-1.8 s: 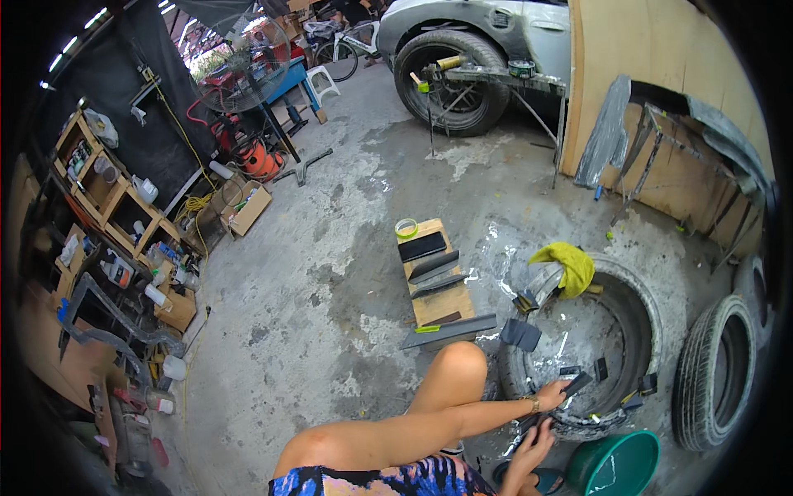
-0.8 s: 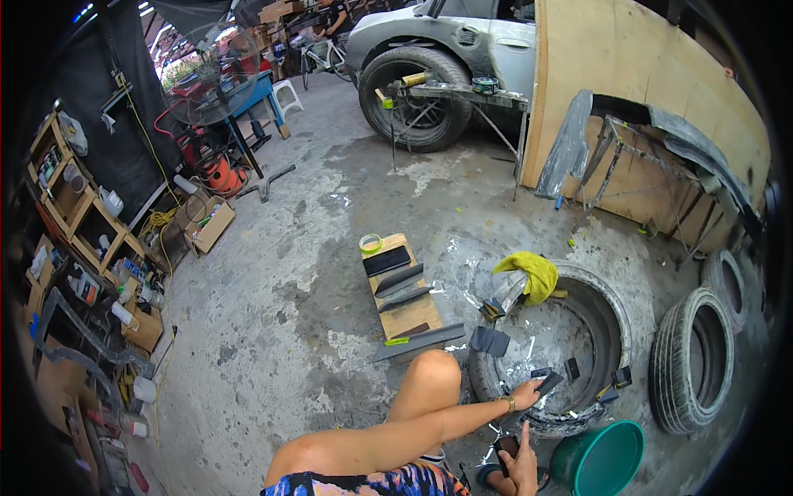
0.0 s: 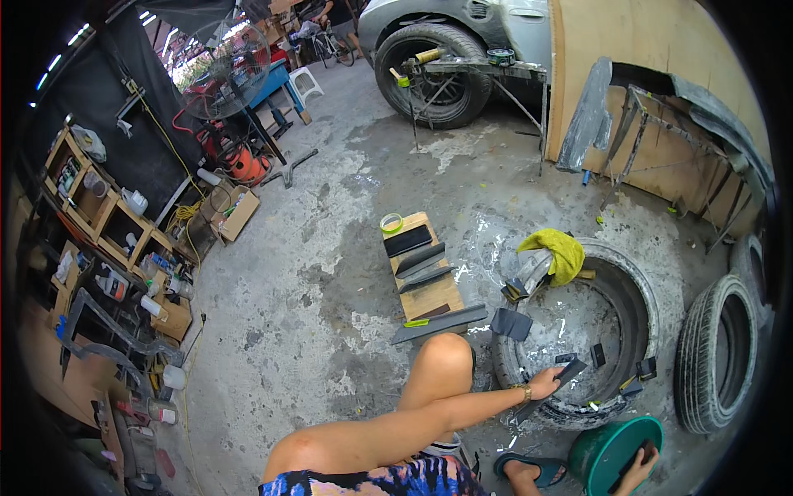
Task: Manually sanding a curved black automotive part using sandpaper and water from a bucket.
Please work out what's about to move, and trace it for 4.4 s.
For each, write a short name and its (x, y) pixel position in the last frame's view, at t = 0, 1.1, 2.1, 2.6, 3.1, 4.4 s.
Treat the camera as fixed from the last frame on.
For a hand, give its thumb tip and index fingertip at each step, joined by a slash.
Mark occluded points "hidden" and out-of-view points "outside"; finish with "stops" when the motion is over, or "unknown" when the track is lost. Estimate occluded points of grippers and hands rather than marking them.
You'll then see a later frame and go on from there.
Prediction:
sandpaper-wrapped sanding block: (644, 456) (581, 437) (532, 454) (535, 421) (537, 424) (524, 436)
right hand: (641, 447)/(651, 444) (577, 439)/(588, 426) (529, 456)/(542, 442) (526, 426)/(542, 410) (530, 428)/(547, 415) (514, 438)/(532, 425)

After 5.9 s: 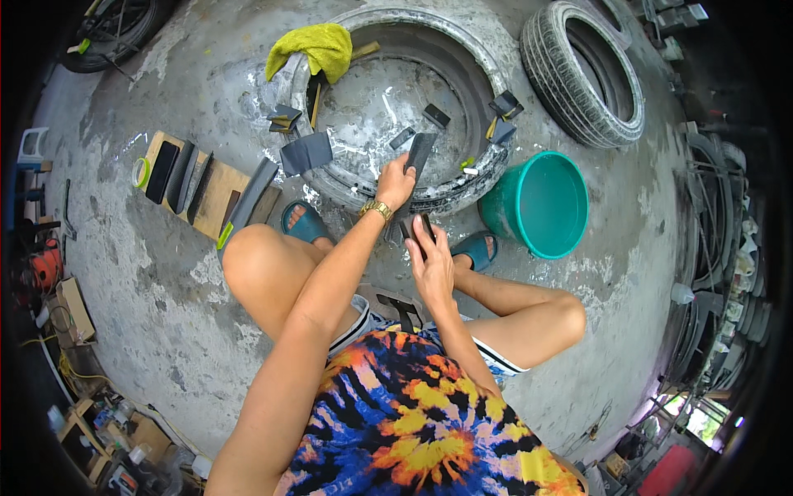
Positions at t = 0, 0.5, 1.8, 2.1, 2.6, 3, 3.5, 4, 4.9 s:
sandpaper-wrapped sanding block: (419, 236) (416, 246) (419, 253) (414, 251) (415, 241) (409, 246) (408, 251) (413, 232) (411, 227)
left hand: (412, 170)/(412, 156) (409, 170)/(407, 157) (408, 172)/(405, 158) (405, 169)/(400, 154) (403, 169)/(401, 155) (399, 168)/(395, 153) (397, 166)/(392, 151) (406, 167)/(402, 153) (400, 169)/(396, 154)
right hand: (410, 243)/(417, 218) (410, 255)/(417, 232) (409, 260)/(417, 235) (407, 261)/(413, 237) (404, 253)/(412, 229) (397, 259)/(404, 234) (400, 259)/(407, 235) (404, 244)/(413, 219) (403, 242)/(410, 217)

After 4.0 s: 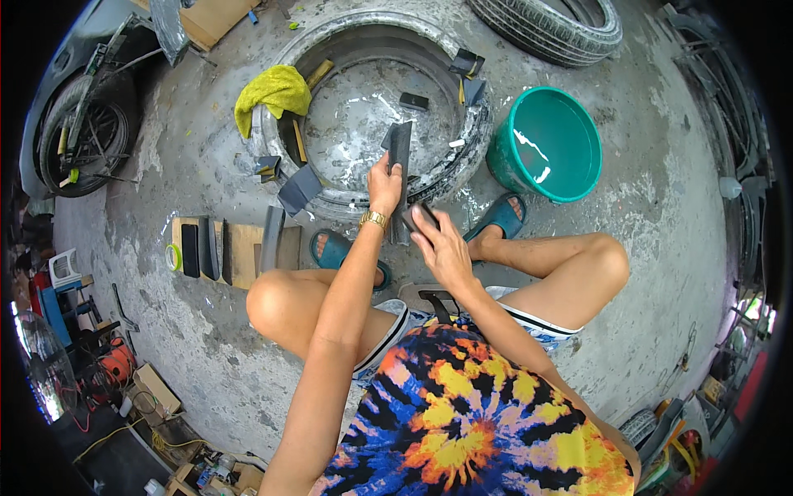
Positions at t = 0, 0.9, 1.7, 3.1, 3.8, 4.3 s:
sandpaper-wrapped sanding block: (421, 223) (416, 219) (425, 225) (424, 226) (423, 238) (425, 204)
right hand: (417, 238)/(416, 211) (414, 236)/(412, 210) (423, 248)/(423, 222) (419, 243)/(419, 216) (416, 253)/(417, 224) (417, 221)/(420, 195)

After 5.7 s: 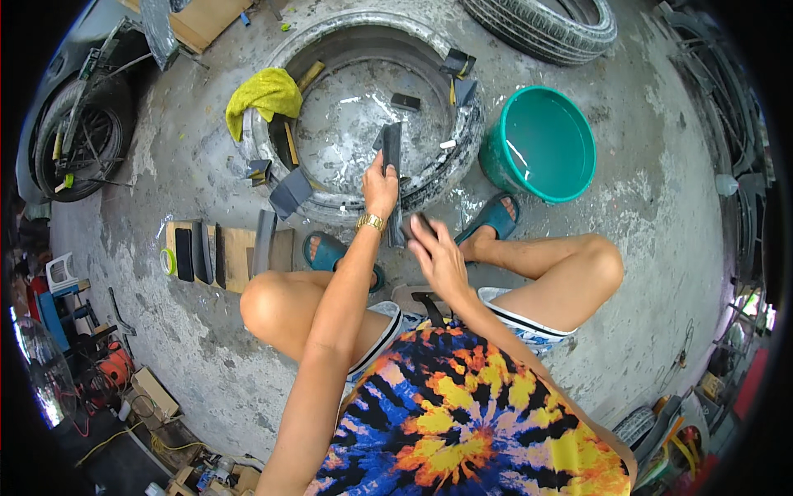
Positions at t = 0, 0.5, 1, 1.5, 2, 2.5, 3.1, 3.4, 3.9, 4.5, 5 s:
long curved black trim piece: (396, 184) (396, 185) (389, 183) (390, 184) (416, 175) (430, 148) (395, 138) (405, 141) (385, 146) (375, 149) (389, 159)
sandpaper-wrapped sanding block: (419, 231) (419, 248) (414, 197) (542, 149) (494, 182) (464, 197) (466, 248) (454, 225) (452, 271) (446, 260) (436, 268)
left hand: (390, 166)/(380, 151) (389, 168)/(380, 154) (385, 168)/(378, 157) (386, 169)/(375, 157) (408, 157)/(406, 148) (416, 133)/(416, 118) (372, 125)/(373, 105) (380, 123)/(388, 106) (363, 125)/(373, 114) (348, 131)/(373, 121) (359, 140)/(382, 127)
right hand: (413, 247)/(416, 219) (414, 263)/(414, 237) (414, 210)/(418, 186) (532, 150)/(536, 138) (497, 192)/(484, 162) (471, 204)/(431, 163) (473, 259)/(438, 220) (468, 232)/(416, 198) (463, 286)/(431, 254) (448, 275)/(446, 245) (439, 281)/(438, 255)

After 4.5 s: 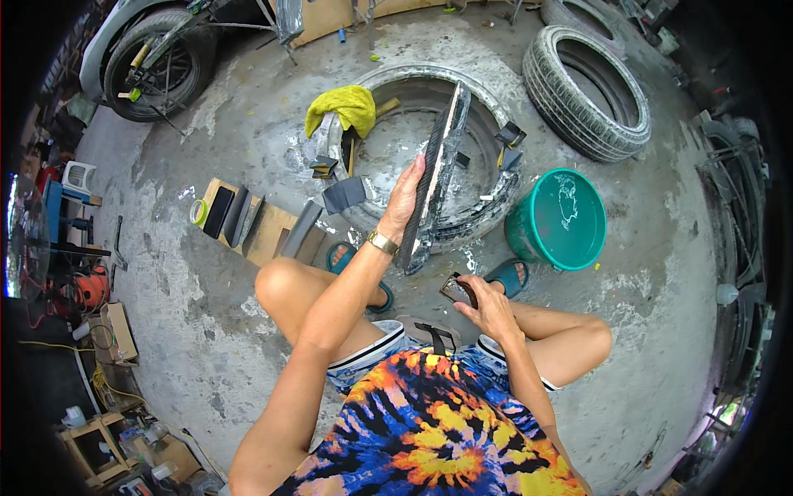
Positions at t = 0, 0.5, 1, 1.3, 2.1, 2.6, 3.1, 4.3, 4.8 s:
long curved black trim piece: (435, 177) (442, 190) (442, 203) (444, 211) (443, 217) (434, 218) stops
sandpaper-wrapped sanding block: (460, 291) (449, 297) (451, 295) (470, 279) (436, 279) (451, 294) (447, 258) (451, 280) (451, 282)
left hand: (419, 156)/(439, 156) (424, 166)/(443, 163) (429, 176)/(440, 170) (444, 186)/(449, 177) (444, 189)/(444, 181) (436, 188)/(436, 181) (435, 210)/(428, 197) stops
right hand: (458, 306)/(463, 279) (449, 309)/(454, 286) (450, 308)/(455, 282) (471, 296)/(469, 242) (445, 297)/(429, 241) (451, 309)/(449, 277) (443, 264)/(447, 239) (445, 286)/(451, 265) (443, 280)/(449, 257)

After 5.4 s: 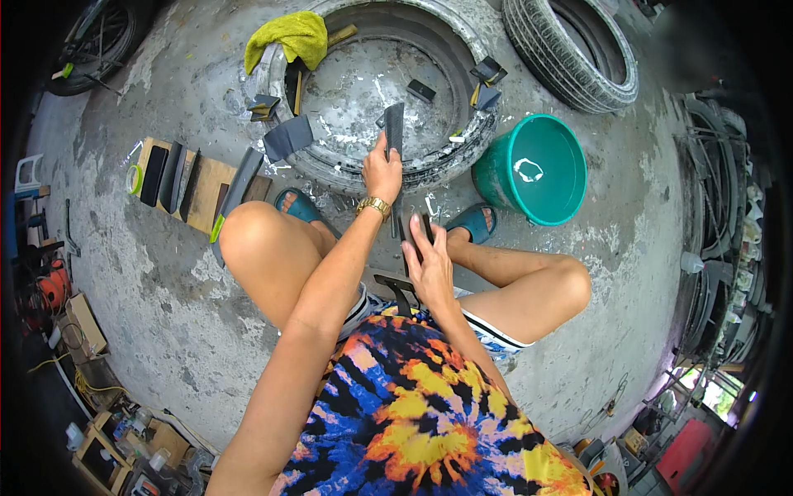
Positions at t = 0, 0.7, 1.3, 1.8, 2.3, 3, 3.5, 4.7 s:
long curved black trim piece: (395, 165) (391, 164) (391, 160) (400, 158) (390, 135) outside hidden (408, 102)
sandpaper-wrapped sanding block: (419, 236) (415, 232) (414, 214) (419, 217) (492, 117) (484, 109) (483, 4) (504, 117)
left hand: (393, 151)/(383, 131) (390, 148)/(381, 131) (387, 147)/(378, 132) (391, 144)/(382, 130) (389, 116)/(385, 111) outside unknown
right hand: (408, 246)/(415, 218) (405, 242)/(413, 214) (406, 231)/(412, 204) (414, 234)/(419, 208) (510, 96)/(487, 89) (512, 76)/(466, 98) outside/(460, 17) (510, 48)/(470, 72)

